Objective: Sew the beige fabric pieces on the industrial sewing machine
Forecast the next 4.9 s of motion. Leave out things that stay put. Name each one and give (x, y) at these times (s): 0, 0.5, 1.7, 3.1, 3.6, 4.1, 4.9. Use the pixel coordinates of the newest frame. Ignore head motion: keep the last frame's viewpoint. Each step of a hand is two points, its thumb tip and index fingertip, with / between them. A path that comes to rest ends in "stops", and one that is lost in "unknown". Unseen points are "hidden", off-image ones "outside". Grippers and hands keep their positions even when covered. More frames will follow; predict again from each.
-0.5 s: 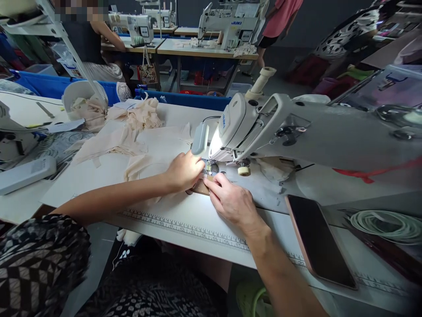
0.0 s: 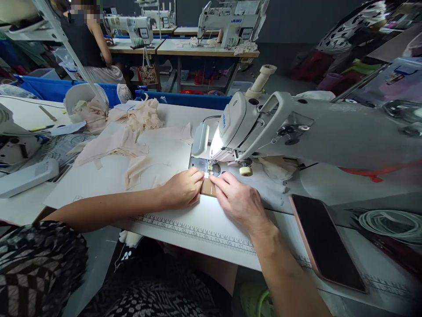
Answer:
beige fabric piece: (162, 173) (161, 172) hidden (153, 243) (151, 239) hidden hidden
sheer whitish fabric piece: (268, 187) (268, 187) (268, 187) (268, 187) (268, 187) (268, 187) (254, 190)
right hand: (218, 184)/(209, 177) (230, 179)/(220, 174) (230, 172)/(226, 177) unknown

